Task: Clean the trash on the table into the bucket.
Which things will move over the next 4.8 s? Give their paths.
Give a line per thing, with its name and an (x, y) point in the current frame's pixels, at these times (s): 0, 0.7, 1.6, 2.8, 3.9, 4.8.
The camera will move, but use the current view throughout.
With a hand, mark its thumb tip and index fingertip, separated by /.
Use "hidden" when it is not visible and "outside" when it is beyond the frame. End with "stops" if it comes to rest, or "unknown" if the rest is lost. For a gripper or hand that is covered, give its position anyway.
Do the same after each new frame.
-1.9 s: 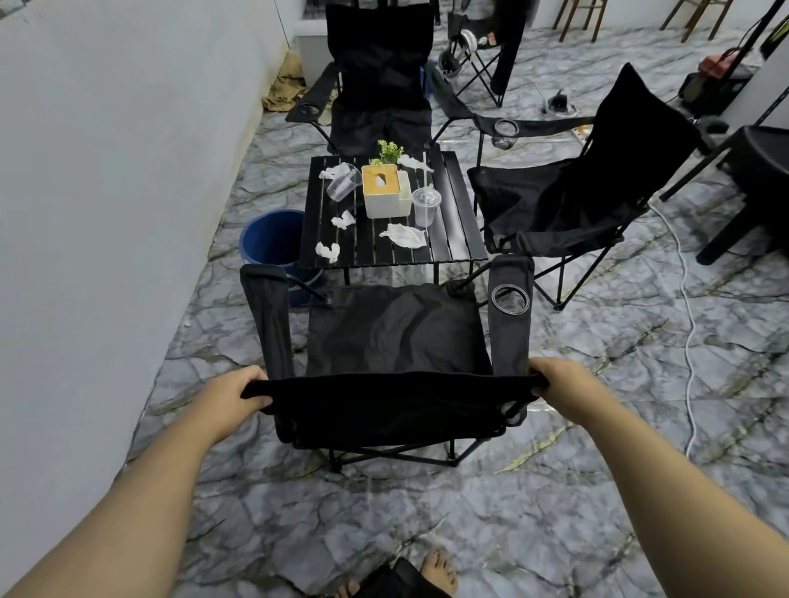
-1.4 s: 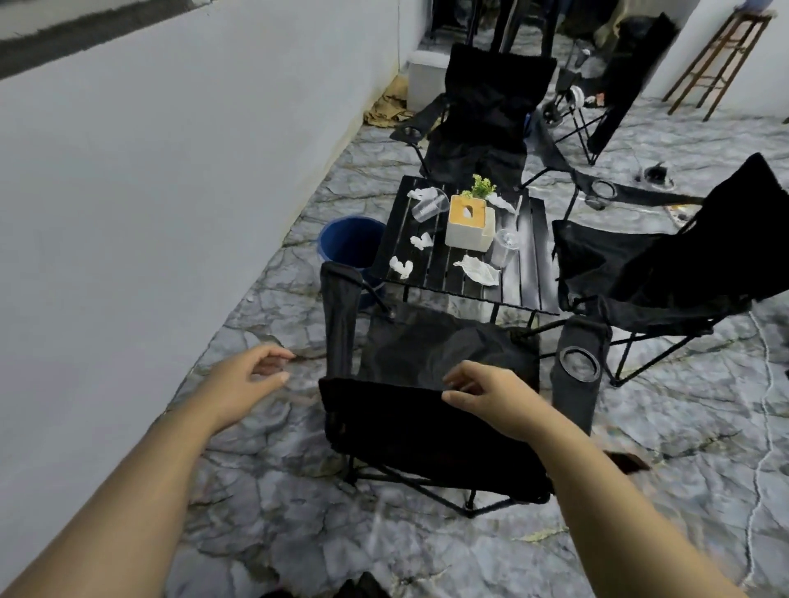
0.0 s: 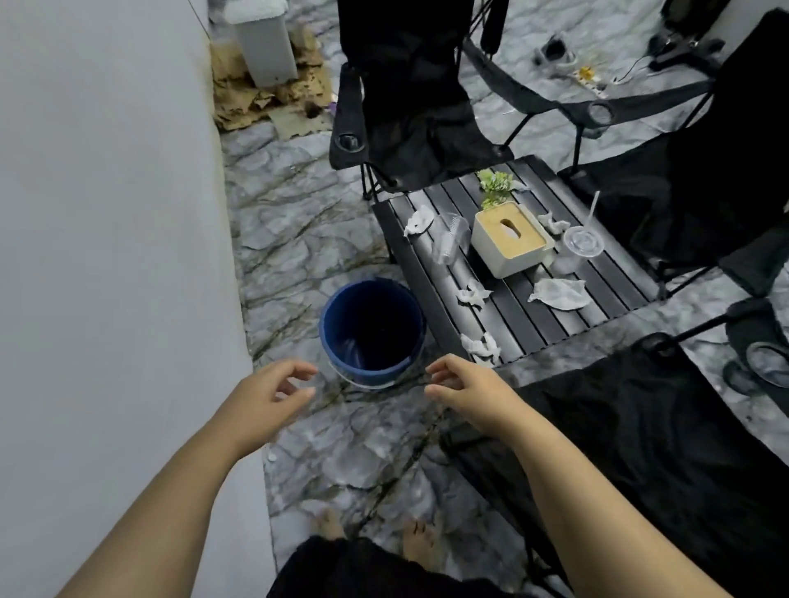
small crumpled white tissue: (481, 348) (481, 348) (481, 348) (428, 325) hidden hidden
small crumpled white tissue: (473, 293) (473, 293) (473, 293) (435, 292) hidden hidden
left hand: (315, 386)/(324, 373) (362, 218)/(374, 205) (462, 216)/(477, 221) (442, 293)/(447, 297) (386, 240)/(394, 238) (421, 217)/(421, 218)
right hand: (424, 386)/(425, 374) (425, 265)/(435, 261) (460, 257)/(472, 263) (421, 327)/(433, 327) (373, 272)/(387, 279) (431, 228)/(457, 238)

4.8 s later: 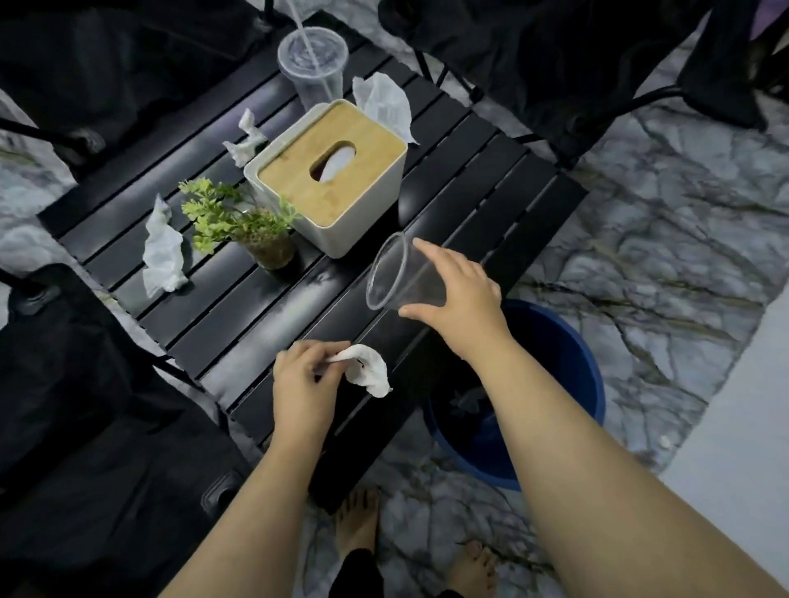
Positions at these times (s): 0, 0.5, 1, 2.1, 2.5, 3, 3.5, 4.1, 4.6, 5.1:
crumpled white tissue: (365, 367) (546, 372) hidden hidden hidden hidden hidden hidden hidden hidden
clear plastic cup: (404, 274) (600, 390) (563, 411) (563, 411) (563, 411) (563, 411) (563, 411) (563, 411) (563, 411) hidden
long crumpled white tissue: (162, 249) (162, 249) (162, 249) (162, 249) (175, 248) (140, 181) (426, 209) (522, 406) hidden hidden
small twisted white tissue: (245, 138) (245, 138) (245, 138) (245, 138) (236, 144) (206, 80) (532, 119) (540, 418) hidden hidden
left hand: (341, 360)/(359, 350) (518, 360)/(533, 364) (544, 372)/(525, 339) (123, 155)/(120, 136) (195, 245)/(178, 206) (134, 146)/(119, 111) (423, 158)/(438, 114) (532, 401)/(531, 381) (553, 312)/(563, 287) (359, 8)/outside
right hand: (399, 303)/(413, 235) (596, 386)/(630, 360) (593, 381)/(616, 357) (230, 57)/(213, 42) (255, 157)/(237, 140) (218, 99)/(217, 97) (523, 133)/(529, 175) (558, 409)/(554, 388) (617, 305)/(609, 301) (438, 64)/(432, 48)

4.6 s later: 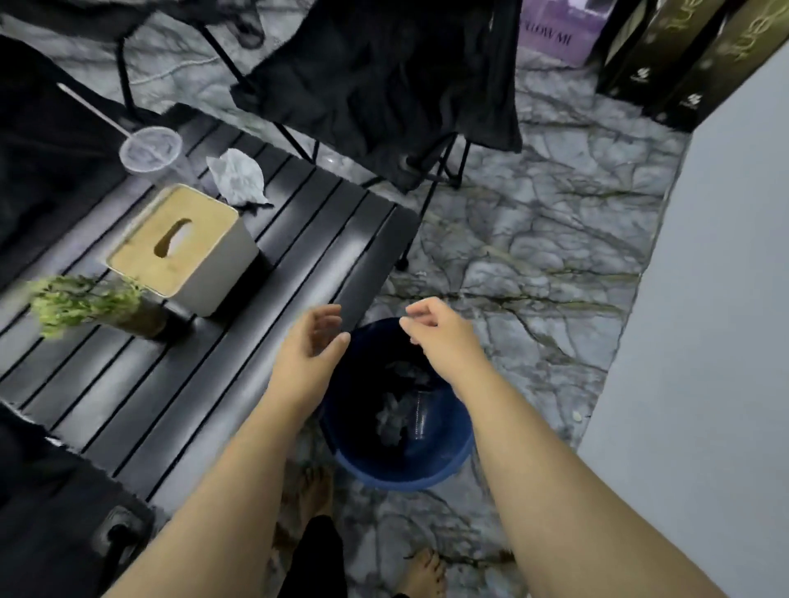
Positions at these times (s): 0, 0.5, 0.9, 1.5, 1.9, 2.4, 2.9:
large flat white tissue: (238, 176) (238, 176) (230, 173) (231, 186) (233, 192) (286, 170) (455, 323)
lidded plastic cup with straw: (158, 157) (158, 157) (161, 161) (197, 165) (204, 181) (205, 163) (375, 312)
left hand: (347, 333)/(347, 312) (141, 131)/(109, 102) (174, 148)/(133, 106) (179, 148)/(158, 126) (162, 139)/(163, 129) (160, 115)/(157, 101) (366, 296)/(374, 275)
right hand: (402, 316)/(402, 313) (233, 154)/(229, 141) (225, 186)/(218, 157) (231, 188)/(208, 139) (230, 194)/(215, 153) (287, 172)/(278, 148) (462, 346)/(466, 337)

